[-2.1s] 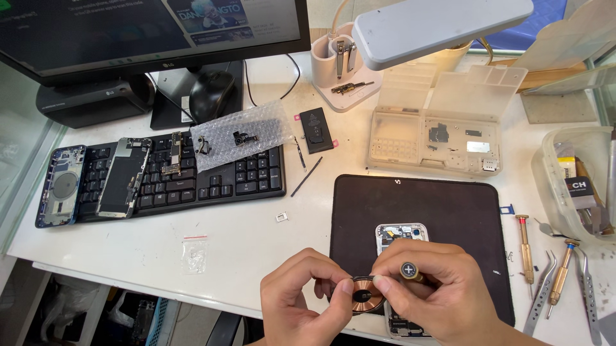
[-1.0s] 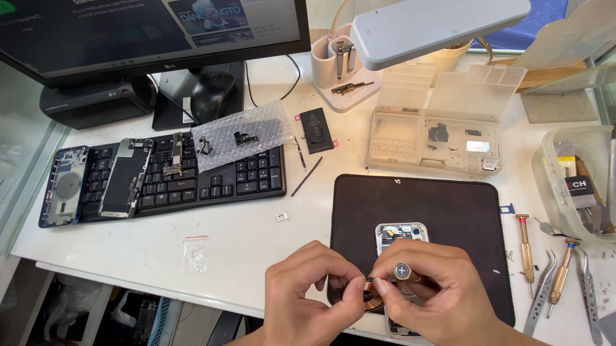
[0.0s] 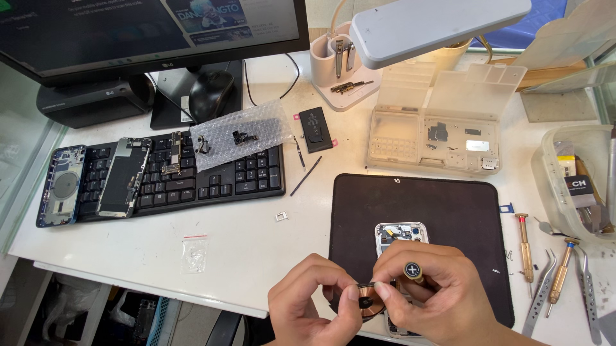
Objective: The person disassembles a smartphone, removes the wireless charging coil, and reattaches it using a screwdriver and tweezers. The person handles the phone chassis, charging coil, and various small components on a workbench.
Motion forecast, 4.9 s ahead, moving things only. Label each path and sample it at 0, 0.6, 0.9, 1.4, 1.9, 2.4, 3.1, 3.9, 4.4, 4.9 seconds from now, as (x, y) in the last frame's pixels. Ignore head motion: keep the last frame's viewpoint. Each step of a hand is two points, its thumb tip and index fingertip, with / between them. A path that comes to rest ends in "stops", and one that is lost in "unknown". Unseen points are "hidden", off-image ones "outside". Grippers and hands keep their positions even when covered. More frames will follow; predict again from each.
round copper and black wireless charging coil: (366, 301) (369, 311) (366, 305) (365, 299) (357, 295) (358, 295) (360, 286) (361, 279) (371, 294) (373, 300)
brass screwdriver with black cross-marked cap: (418, 276) (411, 289) (405, 281) (410, 277) (417, 271) (418, 270) (420, 262) (419, 254) (408, 257) (418, 268)
left hand: (353, 287)/(348, 286) (360, 294)/(354, 294) (356, 290)/(351, 289) (353, 287)/(347, 286) (343, 282)/(337, 283) (344, 282)/(338, 283) (340, 292)/(344, 290) (338, 284)/(340, 286) (347, 295)/(346, 292) (353, 295)/(352, 288)
right hand: (383, 289)/(383, 287) (379, 301)/(379, 294) (379, 296)/(376, 285) (386, 293)/(380, 288) (390, 294)/(383, 269) (386, 292)/(379, 261) (387, 281)/(383, 248) (388, 274)/(383, 244) (382, 285)/(373, 252) (382, 293)/(373, 256)

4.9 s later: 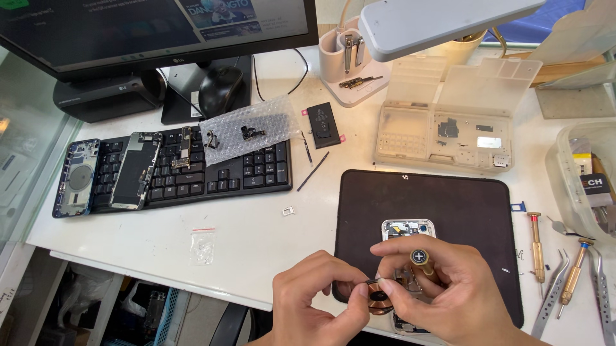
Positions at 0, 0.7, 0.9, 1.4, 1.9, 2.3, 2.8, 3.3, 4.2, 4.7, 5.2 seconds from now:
brass screwdriver with black cross-marked cap: (425, 265) (443, 273) (446, 275) (438, 268) (421, 285) (441, 293) (429, 276) (424, 277) (419, 279) (433, 289) (442, 293)
left hand: (358, 290)/(358, 283) (366, 291)/(365, 285) (366, 291)/(364, 287) (365, 293)/(364, 286) (366, 298)/(364, 292) (364, 296)/(362, 289) (365, 293)/(361, 288) (368, 294)/(364, 288) (371, 296)/(367, 292) (369, 293)/(365, 287) (366, 292)/(363, 289)
right hand: (388, 290)/(379, 252) (395, 293)/(393, 245) (397, 290)/(400, 241) (398, 294)/(392, 243) (389, 298)/(376, 248) (390, 298)/(391, 242) (393, 297)/(386, 244) (392, 296)/(383, 233) (392, 295)/(382, 239) (394, 288)/(395, 230) (394, 288)/(399, 231)

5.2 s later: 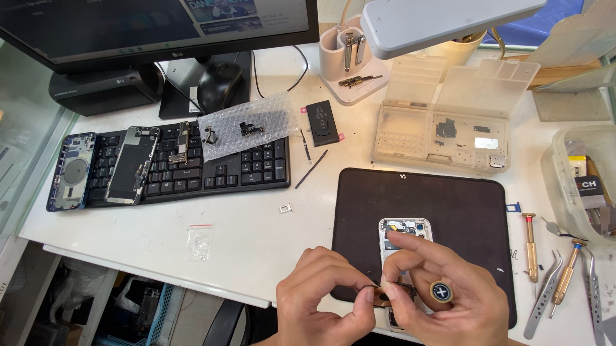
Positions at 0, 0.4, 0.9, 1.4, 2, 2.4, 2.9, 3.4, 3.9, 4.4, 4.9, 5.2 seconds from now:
brass screwdriver with black cross-marked cap: (441, 292) (446, 292) (443, 280) (447, 277) (427, 273) (418, 281) (429, 276) (449, 282) (425, 279) (443, 286) (448, 276) (448, 283)
right hand: (393, 287)/(399, 229) (394, 285)/(402, 231) (396, 278)/(402, 227) (397, 275)/(405, 224) (397, 280)/(399, 229) (393, 297)/(384, 237) (388, 287)/(385, 228) (398, 281)/(411, 231) (390, 286)/(395, 236) (395, 285)/(405, 231) (399, 275)/(411, 226) (398, 277)/(414, 228)

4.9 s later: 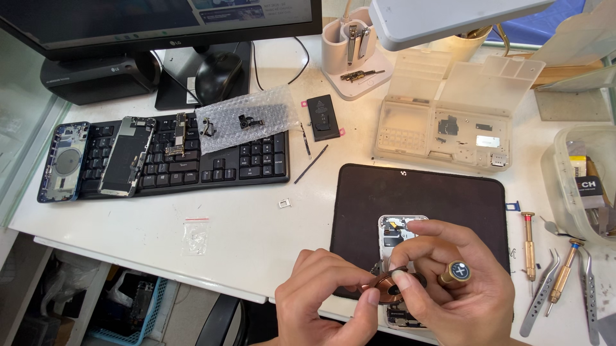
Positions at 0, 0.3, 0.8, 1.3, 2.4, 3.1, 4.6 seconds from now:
round copper and black wireless charging coil: (391, 288) (389, 289) (386, 293) (380, 293) (375, 299) (373, 300) (380, 295)
brass screwdriver with black cross-marked cap: (452, 275) (453, 282) (439, 284) (422, 289) (438, 286) (435, 283) (427, 284)
left hand: (369, 290)/(368, 282) (370, 285)/(368, 282) (370, 283)/(366, 283) (369, 282)/(362, 284) (363, 291)/(361, 286) (354, 289)/(353, 285) (367, 294)/(364, 284)
right hand: (403, 273)/(416, 224) (401, 275)/(419, 226) (398, 286)/(415, 232) (389, 287)/(396, 231) (389, 291)/(398, 234) (387, 294)/(398, 232) (389, 291)/(410, 226)

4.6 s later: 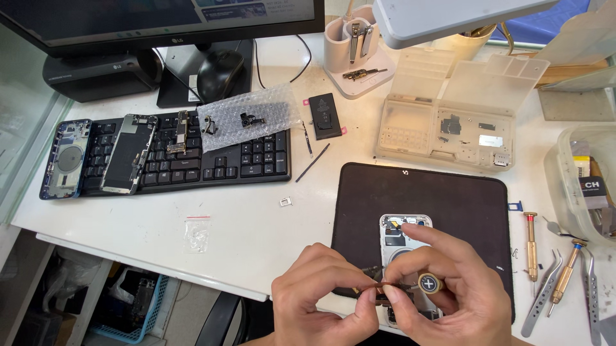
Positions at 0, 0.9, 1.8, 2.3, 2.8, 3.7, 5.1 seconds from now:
round copper and black wireless charging coil: (381, 294) (382, 293) (384, 290) (376, 291) (368, 277) (372, 279) (372, 271)
brass screwdriver with black cross-marked cap: (428, 284) (455, 280) (444, 258) (438, 262) (427, 267) stops
left hand: (368, 292)/(366, 283) (363, 290)/(355, 288) (360, 292)/(354, 290) (348, 290)/(343, 290) (343, 279)/(340, 281) (349, 277)/(346, 281) (358, 277)/(349, 268)
right hand: (390, 290)/(412, 226) (398, 283)/(417, 226) (400, 274)/(410, 211) (407, 283)/(402, 225) (398, 284)/(395, 229) (399, 278)/(396, 228) (406, 278)/(401, 225)

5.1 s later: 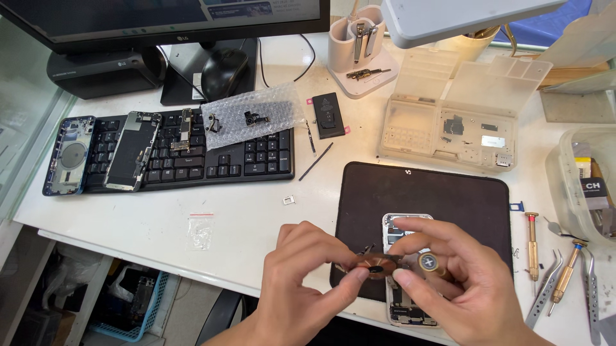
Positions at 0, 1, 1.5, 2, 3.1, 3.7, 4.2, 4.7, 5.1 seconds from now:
round copper and black wireless charging coil: (375, 268) (399, 302) (402, 287) (400, 300) (438, 290) (470, 291) (479, 298) (449, 284) (414, 278)
brass screwdriver with black cross-marked cap: (431, 265) (457, 290) (461, 305) (461, 292) (500, 295) (535, 313) (534, 298) (514, 301) (476, 307)
left hand: (362, 274)/(354, 265) (371, 313)/(378, 307) (374, 304)/(378, 298) (362, 302)/(374, 300) (382, 270)/(383, 235) (370, 238)/(388, 217) (415, 289)/(426, 252) (416, 294)/(420, 285) (397, 276)/(395, 267)
right hand: (409, 276)/(405, 223) (424, 306)/(415, 276) (419, 320)/(421, 305) (428, 308)/(423, 270) (458, 297)/(465, 267) (491, 301)/(506, 277) (501, 304)/(500, 272) (469, 292)/(483, 265) (434, 300)/(454, 268)

